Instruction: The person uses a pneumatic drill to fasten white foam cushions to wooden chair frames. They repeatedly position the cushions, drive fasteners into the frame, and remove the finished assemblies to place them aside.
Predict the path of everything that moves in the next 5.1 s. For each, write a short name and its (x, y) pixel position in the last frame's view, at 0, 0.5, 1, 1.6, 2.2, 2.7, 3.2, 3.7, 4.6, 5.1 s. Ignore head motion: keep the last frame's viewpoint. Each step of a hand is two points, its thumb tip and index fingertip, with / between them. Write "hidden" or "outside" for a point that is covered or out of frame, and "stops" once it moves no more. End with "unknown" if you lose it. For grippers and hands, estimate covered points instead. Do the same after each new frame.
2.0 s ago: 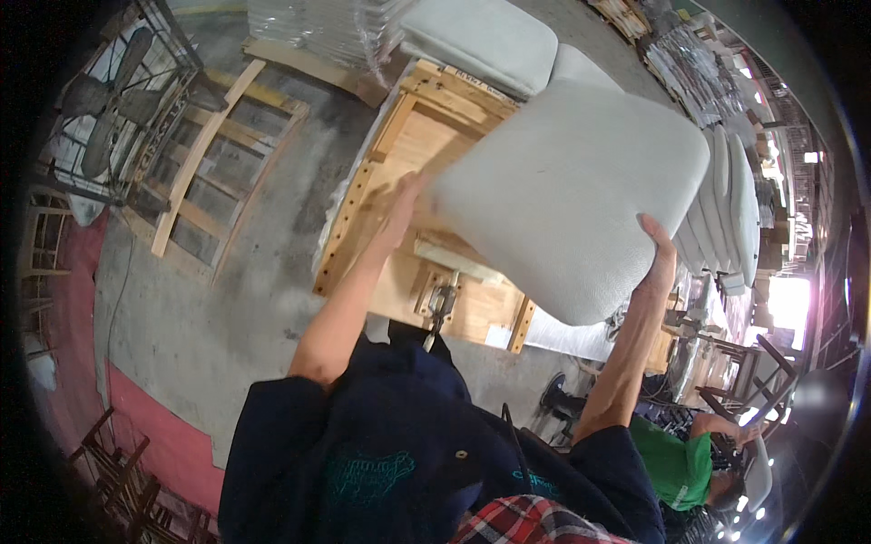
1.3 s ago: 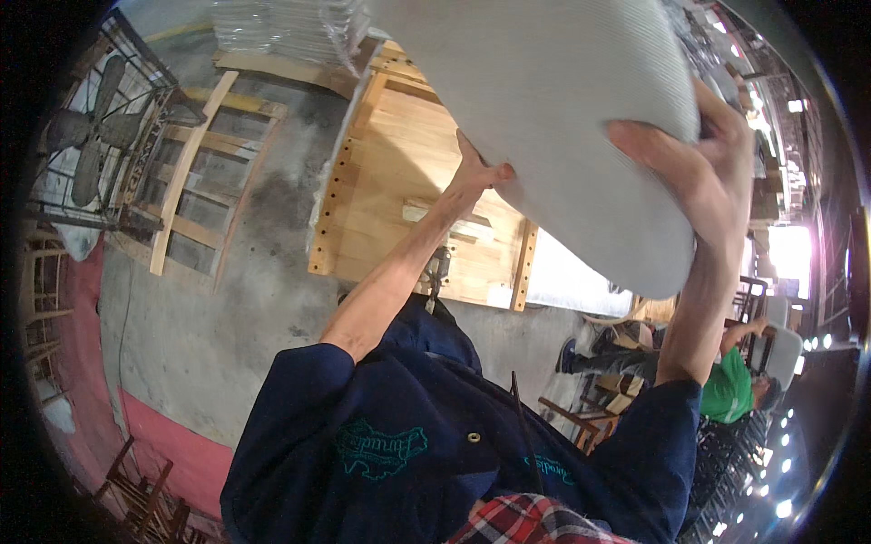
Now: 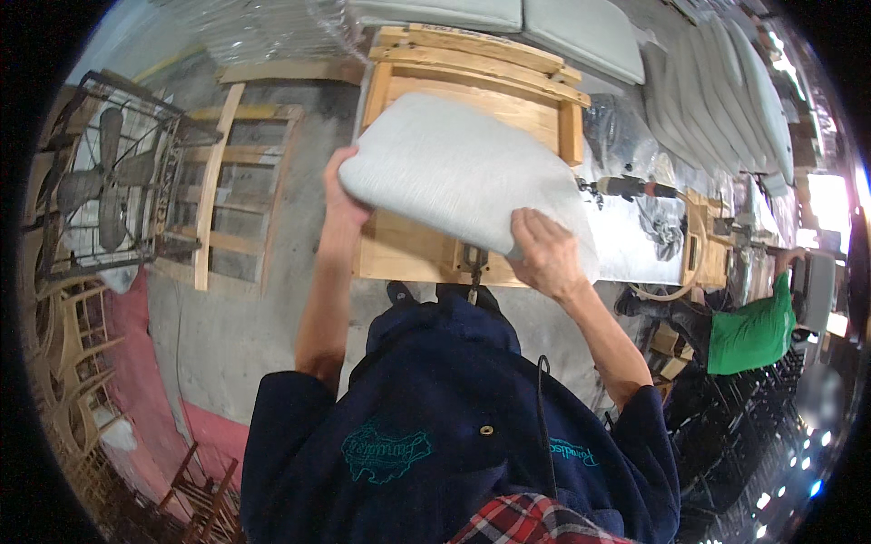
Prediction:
light grey upholstered seat cushion: (470, 177) (486, 192) (480, 145) (483, 148) (485, 148) (479, 141) (480, 142) (479, 144) (480, 129) (485, 122)
left hand: (351, 146)/(376, 143) (352, 213)/(375, 198) (389, 172)/(383, 175) (449, 210)/(428, 207) (405, 183)/(375, 178) (399, 155)/(366, 163) (445, 145)/(417, 116) (445, 143)/(421, 113) (492, 179)/(465, 139) (487, 177)/(466, 143)
right hand: (516, 254)/(518, 215) (540, 268)/(531, 230) (500, 220)/(524, 175) (523, 219)/(523, 211) (565, 216)/(570, 225) (567, 181)/(575, 195) (541, 157)/(551, 150) (536, 156)/(548, 147) (495, 162)/(520, 146) (491, 131)/(508, 114)

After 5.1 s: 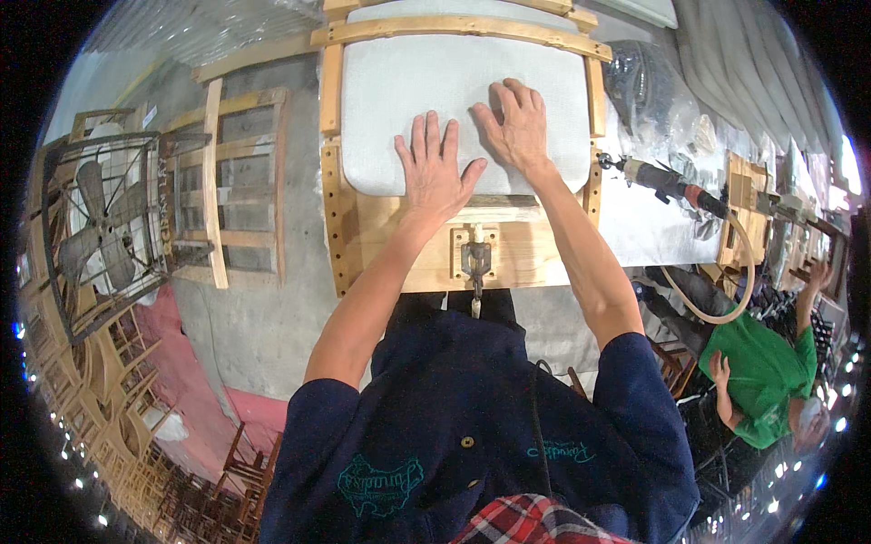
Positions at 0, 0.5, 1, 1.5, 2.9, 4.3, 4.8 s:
small black clip: hidden hidden hidden hidden hidden (499, 91) (478, 51)
left hand: (482, 162)/(450, 123) (483, 167)/(447, 124) (501, 153)/(475, 101) (497, 153)/(475, 104) (499, 152)/(477, 104) (447, 139)/(420, 98) (448, 139)/(423, 98)
right hand: (479, 104)/(499, 79) (492, 104)/(536, 74) (577, 193)/(581, 182) (638, 130)/(649, 123) (642, 128)/(648, 128) (503, 99)/(506, 88) (477, 59)/(484, 53)

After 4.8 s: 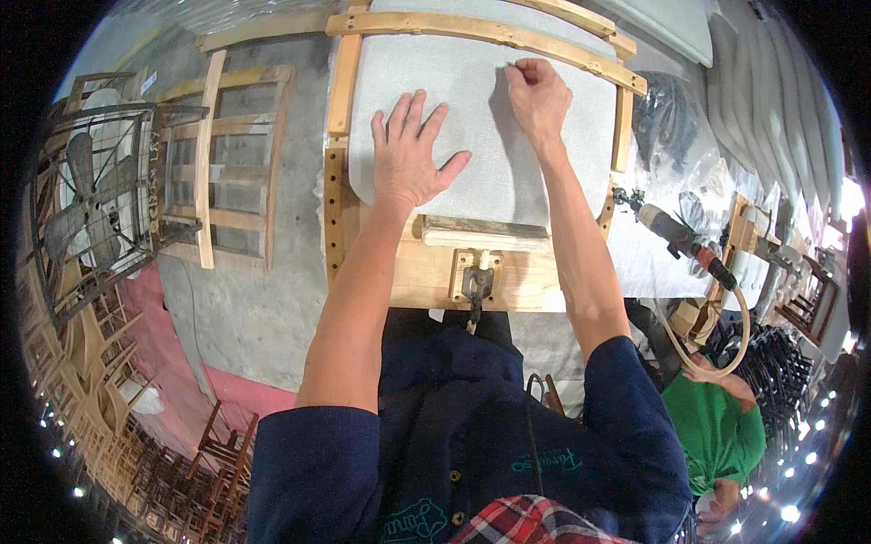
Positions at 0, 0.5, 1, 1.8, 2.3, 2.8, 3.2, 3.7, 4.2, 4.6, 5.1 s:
small black clip: (513, 65) (505, 47) stops
small black clip: (518, 119) (530, 121) (530, 121) (534, 122) (599, 79) (593, 77) stops
small black clip: (512, 122) (529, 127) (529, 127) (529, 127) (529, 127) (529, 127) (529, 127) (528, 125) (458, 77) (410, 40) (420, 34)
right hand: (508, 72)/(516, 65) (506, 48)/(517, 47) (534, 71)/(539, 66) (538, 127)/(542, 116) (597, 79)/(602, 74) (595, 75)/(602, 79) (591, 77)/(594, 76) (541, 118)/(554, 102) (461, 76)/(454, 66) (416, 37)/(415, 31) (412, 37)/(414, 25)

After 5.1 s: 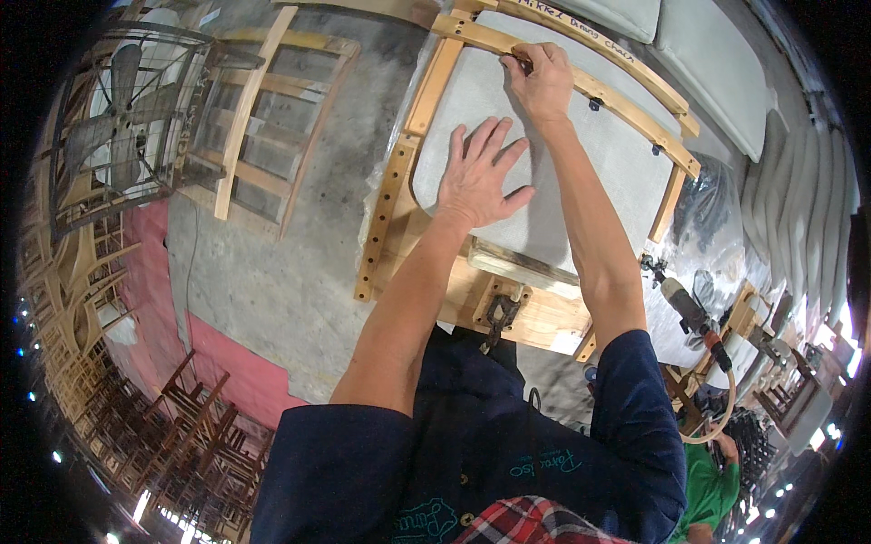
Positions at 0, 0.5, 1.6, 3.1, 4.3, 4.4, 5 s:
left hand: (528, 189)/(523, 141) (528, 189)/(521, 141) (534, 189)/(525, 140) (577, 236)/(568, 220) outside outside outside
right hand: (509, 60)/(514, 50) (512, 58)/(517, 48) (582, 189)/(616, 165) (572, 183)/(607, 160) (577, 188)/(610, 167) (578, 188)/(611, 168) (569, 180)/(605, 160)

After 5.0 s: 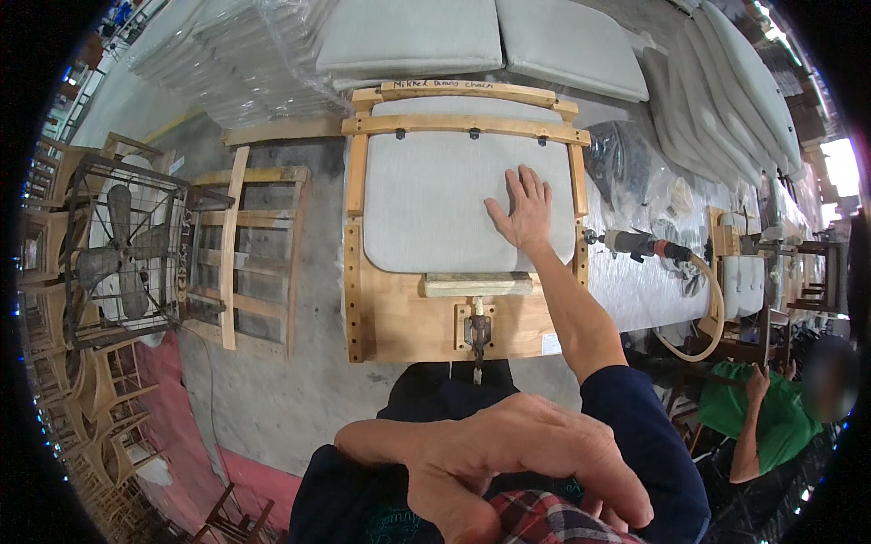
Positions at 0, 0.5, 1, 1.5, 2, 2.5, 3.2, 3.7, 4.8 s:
left hand: (363, 534)/(632, 524) (485, 238)/(466, 211) (444, 207)/(421, 178) (439, 203)/(416, 176) stops

